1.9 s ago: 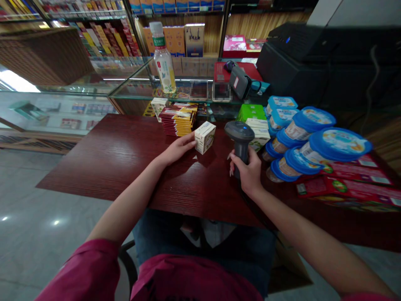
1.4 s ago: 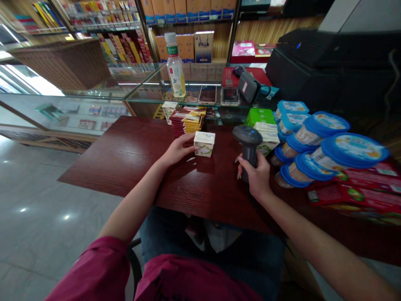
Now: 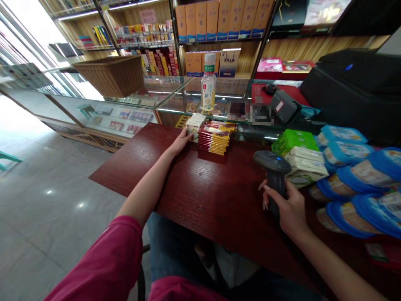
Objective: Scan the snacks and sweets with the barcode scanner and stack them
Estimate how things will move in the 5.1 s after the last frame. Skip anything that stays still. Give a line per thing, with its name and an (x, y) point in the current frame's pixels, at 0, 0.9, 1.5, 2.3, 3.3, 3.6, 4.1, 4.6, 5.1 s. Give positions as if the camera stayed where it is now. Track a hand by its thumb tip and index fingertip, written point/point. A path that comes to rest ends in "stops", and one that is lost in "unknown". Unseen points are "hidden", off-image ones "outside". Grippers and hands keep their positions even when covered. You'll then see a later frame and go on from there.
dark gray barcode scanner: (274, 173) (311, 184) (343, 188) (298, 169) (311, 175) (297, 175) (291, 176) (304, 175) (302, 175)
small white candy box: (308, 171) (308, 171) (297, 170) (262, 149) (267, 154) (259, 144) (255, 142) (259, 148) (250, 164)
right hand: (263, 183)/(266, 184) (289, 195)/(296, 192) (311, 200)/(328, 192) (283, 184)/(290, 179) (292, 186)/(297, 185) (283, 187)/(289, 188) (280, 188)/(286, 187) (288, 185)/(294, 186) (286, 187)/(291, 187)

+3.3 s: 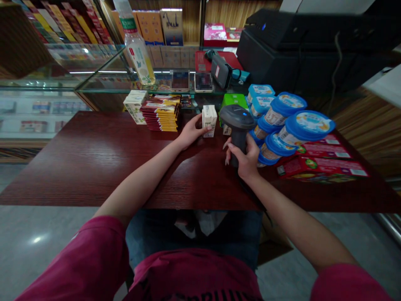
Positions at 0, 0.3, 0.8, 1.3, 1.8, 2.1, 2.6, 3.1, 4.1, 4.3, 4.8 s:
dark gray barcode scanner: (238, 129) (230, 132) (227, 134) (234, 131) (233, 131) (223, 136) (223, 137) (225, 135) (260, 127) (250, 128) (234, 132)
small white candy box: (209, 120) (202, 112) (199, 112) (203, 117) (196, 133) (145, 139) (134, 119) stops
small white candy box: (239, 114) (239, 114) (239, 114) (239, 114) (239, 114) (239, 114) (239, 114) (239, 114) (233, 133) (211, 127) (194, 117)
left hand: (211, 127)/(209, 114) (208, 110)/(204, 110) (201, 109)/(202, 110) (198, 117)/(198, 114) (195, 142)/(188, 129) (147, 146)/(143, 135) (134, 128)/(131, 114) (140, 127)/(128, 110) (223, 137)/(229, 122) (209, 133)/(206, 113) (190, 117)/(192, 115)
right hand: (226, 142)/(231, 141) (221, 145)/(227, 145) (220, 147)/(225, 145) (224, 143)/(230, 142) (223, 144)/(228, 143) (215, 150)/(220, 147) (215, 148)/(220, 146) (217, 147)/(222, 145) (241, 139)/(249, 136) (234, 142)/(240, 141) (224, 146)/(227, 145)

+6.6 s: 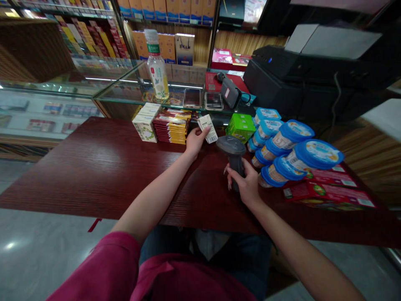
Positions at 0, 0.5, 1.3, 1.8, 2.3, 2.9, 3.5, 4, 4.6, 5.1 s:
dark gray barcode scanner: (233, 155) (244, 151) (246, 150) (242, 152) (238, 154) (254, 149) (262, 147) (259, 148) (240, 153) (240, 154)
small white candy box: (207, 129) (214, 135) (214, 137) (179, 151) (140, 133) stops
green candy box: (242, 129) (242, 129) (242, 129) (242, 129) (242, 129) (242, 129) (243, 129) (220, 135) (208, 131) (208, 133)
left hand: (210, 127)/(208, 128) (210, 135)/(214, 132) (223, 146)/(207, 125) (189, 162)/(171, 147) (153, 141)/(132, 130) (183, 145)/(172, 125) (234, 145)/(242, 134) (215, 135)/(213, 127) (199, 127)/(204, 125) (200, 127)/(203, 125)
right hand: (226, 166)/(230, 166) (234, 161)/(238, 161) (236, 160)/(240, 161) (232, 163)/(236, 163) (228, 165)/(233, 164) (241, 160)/(245, 160) (247, 157)/(253, 157) (245, 161)/(250, 160) (234, 165)/(237, 163) (234, 164)/(237, 165)

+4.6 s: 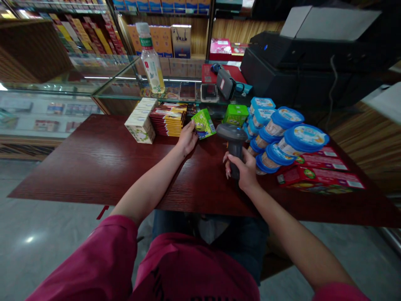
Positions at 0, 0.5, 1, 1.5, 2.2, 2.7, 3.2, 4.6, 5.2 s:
dark gray barcode scanner: (233, 142) (233, 144) (239, 141) (236, 143) (236, 144) (237, 140) (244, 137) (228, 147) (232, 146)
green candy box: (204, 124) (204, 126) (206, 137) (173, 142) (160, 132) (160, 126) stops
green candy box: (237, 115) (237, 115) (237, 115) (237, 115) (237, 115) (237, 115) (241, 114) (198, 132) (168, 149)
left hand: (195, 121)/(199, 118) (196, 120)/(199, 118) (203, 134)/(201, 126) (170, 146)/(174, 128) (156, 142)/(168, 123) (191, 140)/(199, 119) (228, 124)/(236, 114) (193, 128)/(194, 124) (160, 151)/(166, 139)
right hand: (227, 154)/(230, 152) (227, 153)/(231, 154) (231, 151)/(236, 151) (228, 153)/(232, 151) (227, 153)/(232, 153) (229, 150)/(233, 150) (235, 148)/(238, 149) (227, 160)/(227, 159) (228, 158)/(229, 154)

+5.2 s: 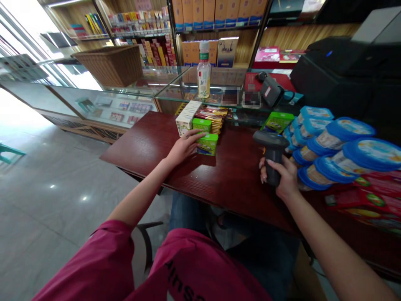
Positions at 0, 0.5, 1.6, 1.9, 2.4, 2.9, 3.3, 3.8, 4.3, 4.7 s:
dark gray barcode scanner: (272, 150) (271, 149) (280, 144) (284, 144) (292, 144) (275, 149) (283, 147) (266, 152) (260, 153) (259, 151)
green candy box: (207, 144) (200, 133) stops
green candy box: (278, 122) (278, 122) (278, 122) (283, 123) (248, 127) (240, 128) (245, 138) (188, 147) (180, 134) (181, 132)
left hand: (200, 145)/(207, 135) (197, 141)/(205, 129) (264, 130)/(280, 116) (272, 128)/(279, 119) (243, 121)/(241, 118) (235, 121)/(239, 121) (242, 130)/(242, 126) (184, 145)/(182, 133) (185, 140)/(175, 120) (185, 138)/(179, 120)
right hand: (266, 160)/(267, 157) (265, 159)/(266, 156) (270, 151)/(274, 152) (273, 152)/(275, 154) (280, 153)/(282, 153) (271, 157)/(270, 155) (276, 155)/(277, 155) (260, 161)/(261, 162) (255, 160)/(256, 160) (256, 159)/(256, 158)

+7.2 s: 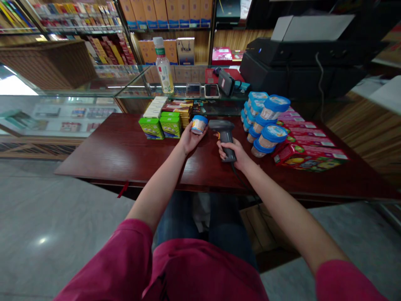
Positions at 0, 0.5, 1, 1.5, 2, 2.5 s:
dark gray barcode scanner: (224, 135) (228, 131) (225, 133) (226, 133) (216, 133) (183, 134)
blue-lidded snack cup: (199, 125) (197, 125) (200, 121) (201, 123) (178, 143) (133, 128)
left hand: (192, 121)/(200, 118) (190, 118)/(202, 119) (193, 119)/(202, 120) (196, 120)/(203, 120) (178, 153)/(178, 133) (137, 135)/(130, 123)
right hand: (221, 144)/(221, 138) (223, 142)/(224, 135) (219, 143)/(220, 138) (220, 143)/(219, 137) (210, 143)/(212, 138) (179, 144)/(182, 139)

